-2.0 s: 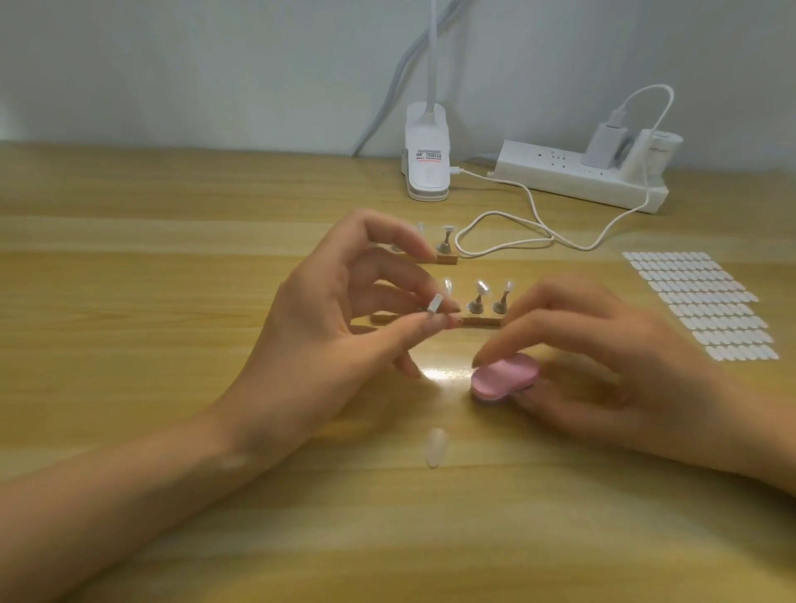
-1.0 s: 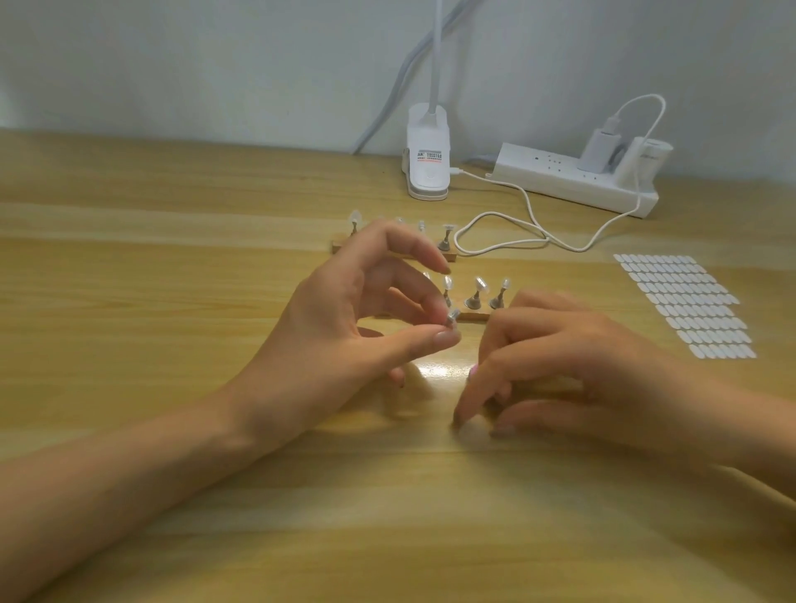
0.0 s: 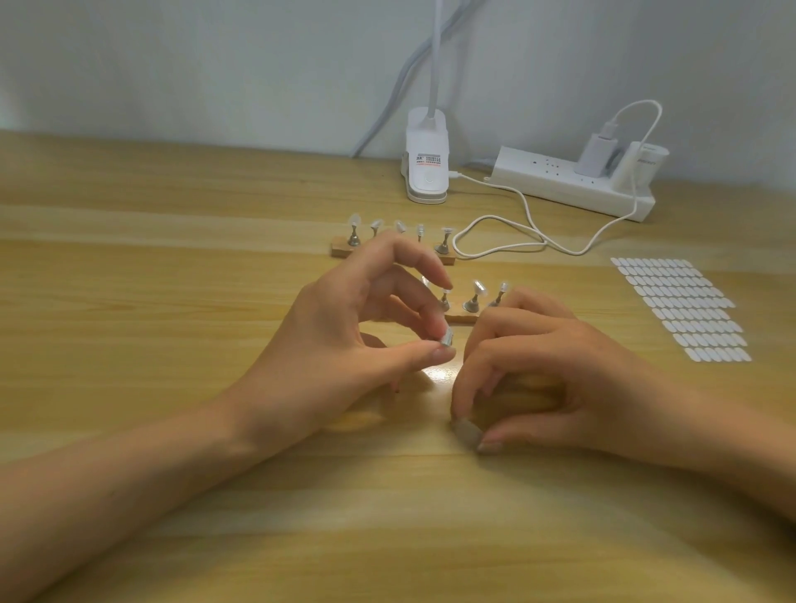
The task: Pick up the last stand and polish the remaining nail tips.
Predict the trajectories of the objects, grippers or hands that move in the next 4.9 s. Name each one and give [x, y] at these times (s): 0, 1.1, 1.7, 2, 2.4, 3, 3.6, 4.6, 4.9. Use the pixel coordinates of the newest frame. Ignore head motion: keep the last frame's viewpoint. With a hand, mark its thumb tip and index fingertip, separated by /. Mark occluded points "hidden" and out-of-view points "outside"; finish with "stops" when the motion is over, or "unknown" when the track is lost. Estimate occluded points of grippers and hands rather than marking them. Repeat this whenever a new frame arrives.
pink and purple nail buffer: [477, 374] [477, 374] [477, 374] [477, 374] [477, 374] [521, 320] [493, 323] [500, 313] [519, 286]
translucent nail tip: [468, 433] [458, 348] [466, 344] [472, 341] [487, 328] [466, 328] hidden hidden [471, 325]
small metal nail stand: [445, 338] [453, 351] [466, 343] [472, 338] [482, 332] [459, 331] hidden hidden [465, 328]
left hand: [460, 350]/[446, 283] [478, 347]/[460, 275] [480, 342]/[468, 267] [492, 334]/[463, 271] [502, 329]/[477, 258] [460, 330]/[450, 244] [482, 335]/[457, 249] [495, 337]/[476, 247] [489, 332]/[474, 254]
right hand: [466, 452]/[454, 419] [458, 362]/[460, 336] [456, 349]/[465, 335] [456, 341]/[472, 322] [499, 313]/[482, 288] [524, 328]/[512, 296] [494, 333]/[491, 301] [498, 336]/[495, 295] [524, 306]/[517, 261]

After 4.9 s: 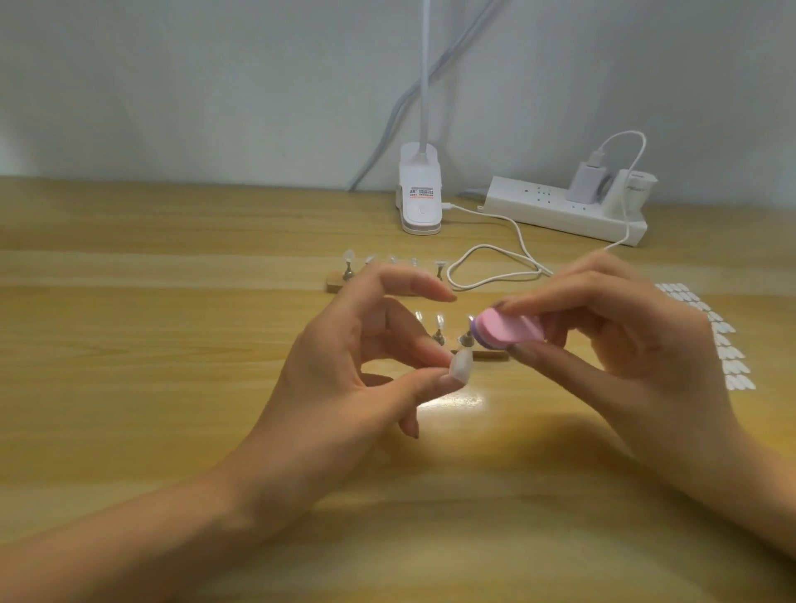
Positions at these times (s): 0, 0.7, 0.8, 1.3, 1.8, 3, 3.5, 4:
pink and purple nail buffer: [506, 328] [516, 333] [507, 337] [503, 336] [509, 319] [503, 321] [522, 348] [499, 356]
translucent nail tip: [461, 366] [375, 281] [370, 276] [389, 317] stops
small metal nail stand: [455, 370] [374, 289] [368, 283] [389, 325] [390, 317] [390, 326] stops
metal stand with nail tip: [419, 318] [419, 318] [419, 318] [419, 318] [419, 318] [420, 318] [467, 351] [480, 377]
left hand: [480, 374]/[461, 295] [400, 289]/[376, 228] [392, 284]/[368, 225] [410, 336]/[404, 268] [416, 323]/[401, 258] [426, 334]/[422, 261] [471, 350]/[471, 241] [473, 377]/[458, 275]
right hand: [515, 344]/[505, 299] [526, 342]/[512, 309] [519, 346]/[502, 315] [515, 345]/[496, 322] [523, 329]/[504, 310] [524, 330]/[496, 314] [526, 349]/[517, 314] [505, 371]/[492, 341]

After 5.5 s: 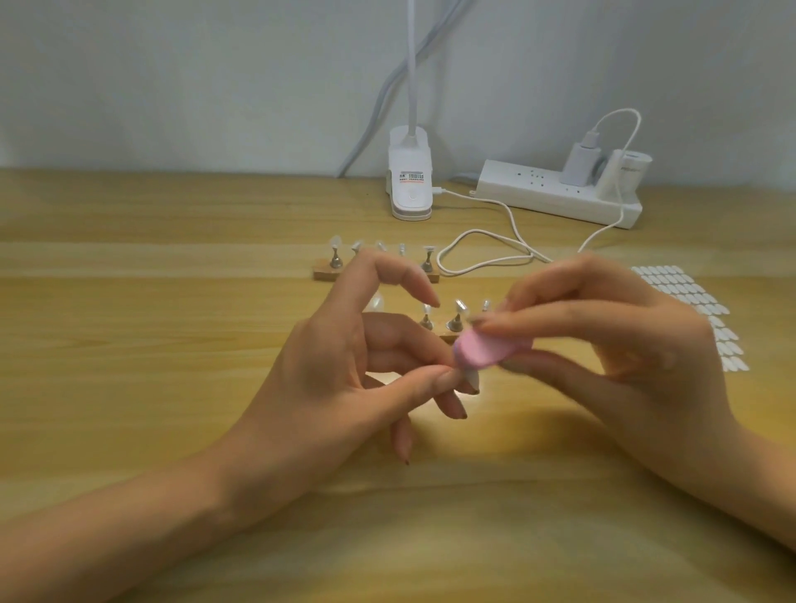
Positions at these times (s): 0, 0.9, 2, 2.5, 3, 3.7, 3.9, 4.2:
pink and purple nail buffer: [489, 347] [467, 362] [467, 370] [459, 394] [481, 344] [495, 331] [501, 317] [500, 334]
metal stand with nail tip: [470, 378] hidden hidden hidden [461, 367] [459, 360] [453, 348] [455, 346]
left hand: [461, 362]/[429, 297] [452, 354]/[410, 308] [457, 356]/[404, 320] [461, 368]/[402, 321] [463, 366]/[403, 322] [472, 370]/[442, 294] [454, 366]/[428, 288] [465, 367]/[436, 277]
right hand: [495, 357]/[479, 319] [472, 360]/[464, 326] [474, 359]/[467, 322] [476, 367]/[466, 328] [478, 362]/[468, 324] [503, 336]/[493, 300] [508, 325]/[497, 289] [502, 341]/[493, 302]

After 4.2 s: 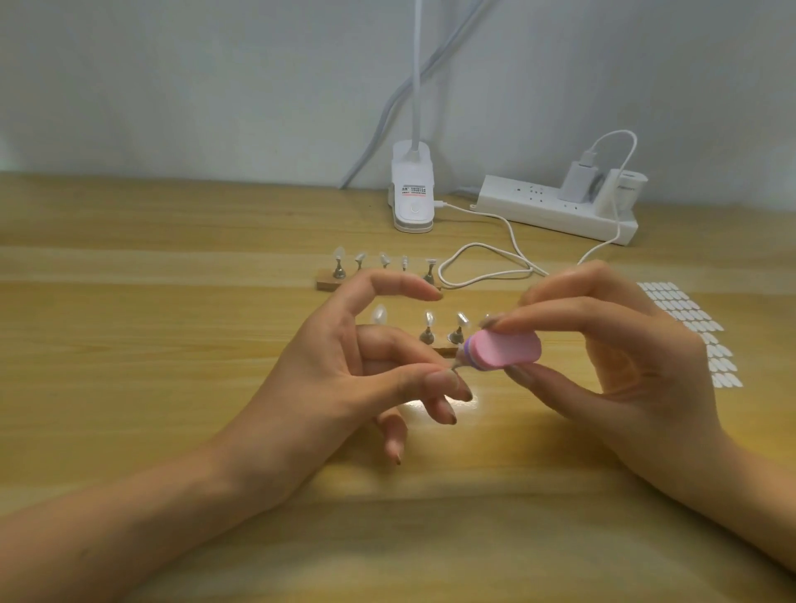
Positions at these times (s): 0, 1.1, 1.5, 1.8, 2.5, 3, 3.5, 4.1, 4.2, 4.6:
pink and purple nail buffer: [502, 348] [497, 354] [493, 354] [491, 365] [474, 379] [484, 349] [474, 381] [477, 360] [459, 414] [465, 408]
metal stand with nail tip: [459, 359] [467, 376] [436, 361] [448, 368] [456, 370] [461, 372] [463, 379] [466, 388] stops
left hand: [470, 380]/[440, 291] [465, 389]/[461, 302] [457, 373]/[443, 286] [461, 375]/[444, 270] [472, 383]/[435, 285] [465, 385]/[411, 314] [464, 381]/[403, 331] [462, 387]/[401, 338] [464, 387]/[412, 339] [465, 389]/[415, 343]
right hand: [505, 355]/[497, 316] [500, 363]/[492, 326] [499, 362]/[490, 321] [497, 371]/[483, 332] [486, 370]/[475, 337] [487, 360]/[481, 325] [483, 383]/[472, 349] [473, 370]/[468, 344] [473, 382]/[461, 354] [481, 377]/[464, 350]

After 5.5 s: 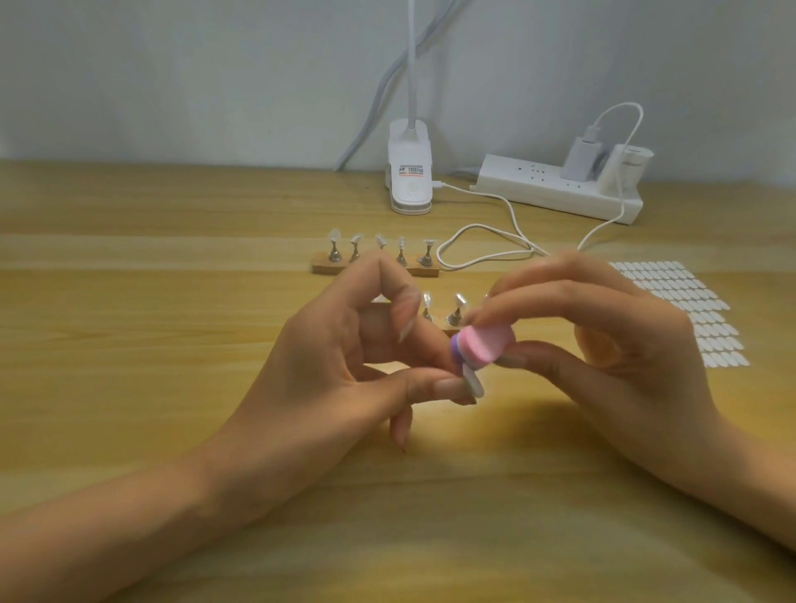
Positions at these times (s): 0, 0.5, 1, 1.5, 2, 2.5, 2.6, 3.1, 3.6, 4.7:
pink and purple nail buffer: [483, 344] [483, 336] [469, 382] [473, 361] [466, 395] [474, 348] [465, 386] [468, 361] [477, 337] [499, 283]
metal stand with nail tip: [471, 380] [470, 371] hidden hidden hidden [465, 374] [465, 374] [467, 374] [469, 374] [408, 305]
left hand: [468, 370]/[400, 323] [468, 367]/[399, 320] [474, 371]/[401, 315] [474, 376]/[396, 319] [474, 373]/[396, 319] [466, 369]/[398, 323] [455, 368]/[399, 323] [461, 365]/[399, 325] [466, 368]/[397, 322] [422, 311]/[419, 252]
right hand: [492, 334]/[479, 308] [492, 341]/[481, 306] [482, 355]/[470, 326] [483, 361]/[466, 332] [479, 362]/[466, 331] [473, 356]/[460, 327] [473, 357]/[458, 334] [479, 351]/[461, 321] [479, 346]/[466, 317] [514, 295]/[492, 268]

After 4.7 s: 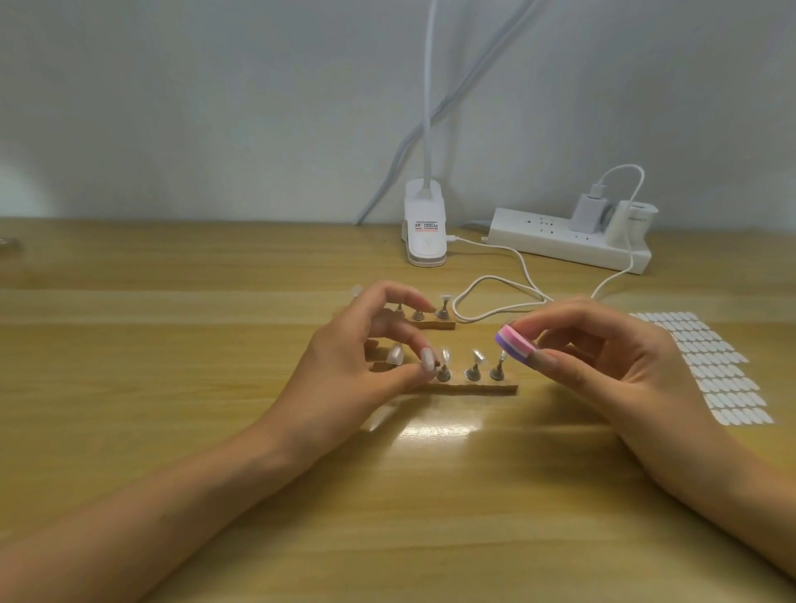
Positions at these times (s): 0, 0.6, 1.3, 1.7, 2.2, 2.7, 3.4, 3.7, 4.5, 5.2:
pink and purple nail buffer: [516, 344] [516, 345] [521, 384] [496, 403] [503, 397] [497, 392] [497, 401] [484, 439] [517, 389] [516, 395]
metal stand with nail tip: [444, 366] [441, 365] [484, 405] [472, 403] [476, 414] [487, 419] hidden hidden [492, 429] [496, 437]
left hand: [441, 366]/[438, 311] [442, 378]/[446, 303] [490, 399]/[482, 310] [489, 410]/[466, 325] [480, 409]/[460, 334] [480, 403]/[436, 348] [485, 410]/[431, 361] [486, 408]/[431, 361] [480, 407]/[427, 364] [488, 416]/[415, 371]
right hand: [531, 357]/[509, 329] [532, 359]/[508, 332] [530, 386]/[519, 352] [511, 401]/[501, 371] [512, 405]/[498, 372] [495, 406]/[491, 376] [506, 403]/[494, 371] [498, 417]/[486, 385] [514, 403]/[503, 366] [518, 393]/[508, 360]

